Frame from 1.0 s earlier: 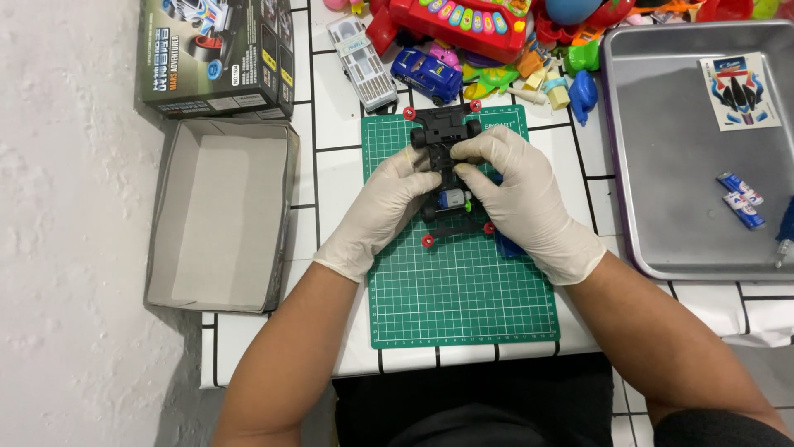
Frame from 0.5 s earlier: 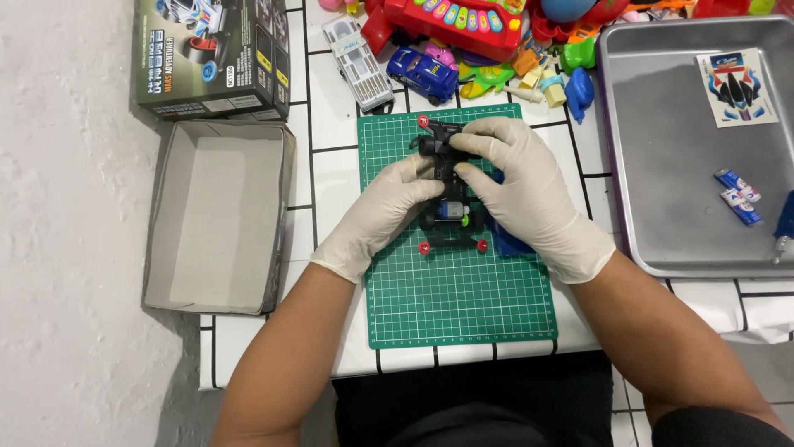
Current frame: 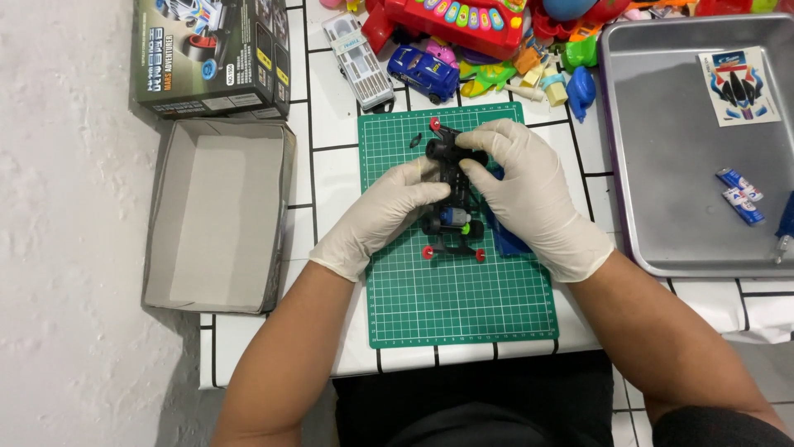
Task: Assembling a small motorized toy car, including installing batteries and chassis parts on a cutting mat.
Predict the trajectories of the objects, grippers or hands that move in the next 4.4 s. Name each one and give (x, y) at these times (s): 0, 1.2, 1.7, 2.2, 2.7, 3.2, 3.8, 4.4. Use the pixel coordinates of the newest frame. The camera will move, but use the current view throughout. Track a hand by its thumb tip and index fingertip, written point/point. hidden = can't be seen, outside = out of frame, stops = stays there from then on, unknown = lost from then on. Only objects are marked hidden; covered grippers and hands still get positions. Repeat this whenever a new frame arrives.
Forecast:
black toy car chassis with red rollers: (454, 191) (444, 208) (442, 214) (443, 212) (445, 209) (443, 209) (439, 216) (439, 219)
blue toy car body shell: (505, 231) (505, 231) (505, 231) (505, 231) (499, 222) (448, 227) (435, 227) (427, 224)
left hand: (463, 191)/(474, 154) (404, 134)/(408, 120) (416, 147)/(423, 142) (428, 166)/(428, 163) (422, 164)/(427, 161) (420, 160)/(420, 157) (420, 160)/(426, 164) (420, 160)/(428, 163)
right hand: (463, 162)/(457, 139) (449, 179)/(447, 170) (450, 176)/(442, 163) (505, 261)/(505, 216) (513, 254)/(514, 233) (481, 266)/(479, 254) (469, 261)/(470, 252) (460, 256)/(462, 248)

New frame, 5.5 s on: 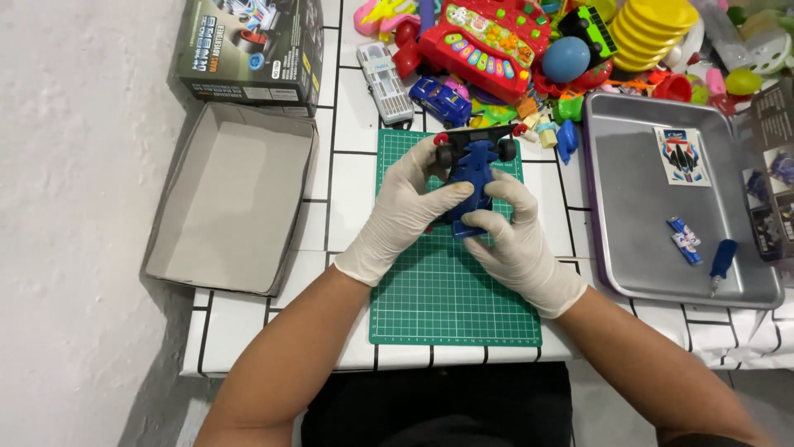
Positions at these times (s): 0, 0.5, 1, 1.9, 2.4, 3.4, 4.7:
black toy car chassis with red rollers: (466, 180) (462, 183) (463, 189) (444, 175) (436, 180) (437, 177) (383, 136)
blue toy car body shell: (470, 183) (469, 168) (468, 167) (457, 153) (447, 165) (446, 161) (384, 128)
left hand: (477, 190)/(460, 132) (477, 192)/(464, 152) (483, 192)/(465, 161) (459, 165)/(442, 135) (438, 157)/(427, 146) (451, 162)/(428, 141) (386, 124)/(362, 105)
right hand: (461, 218)/(466, 212) (452, 228)/(455, 224) (453, 228)/(448, 231) (456, 214)/(455, 187) (458, 205)/(455, 180) (459, 204)/(455, 178) (436, 160)/(429, 150)

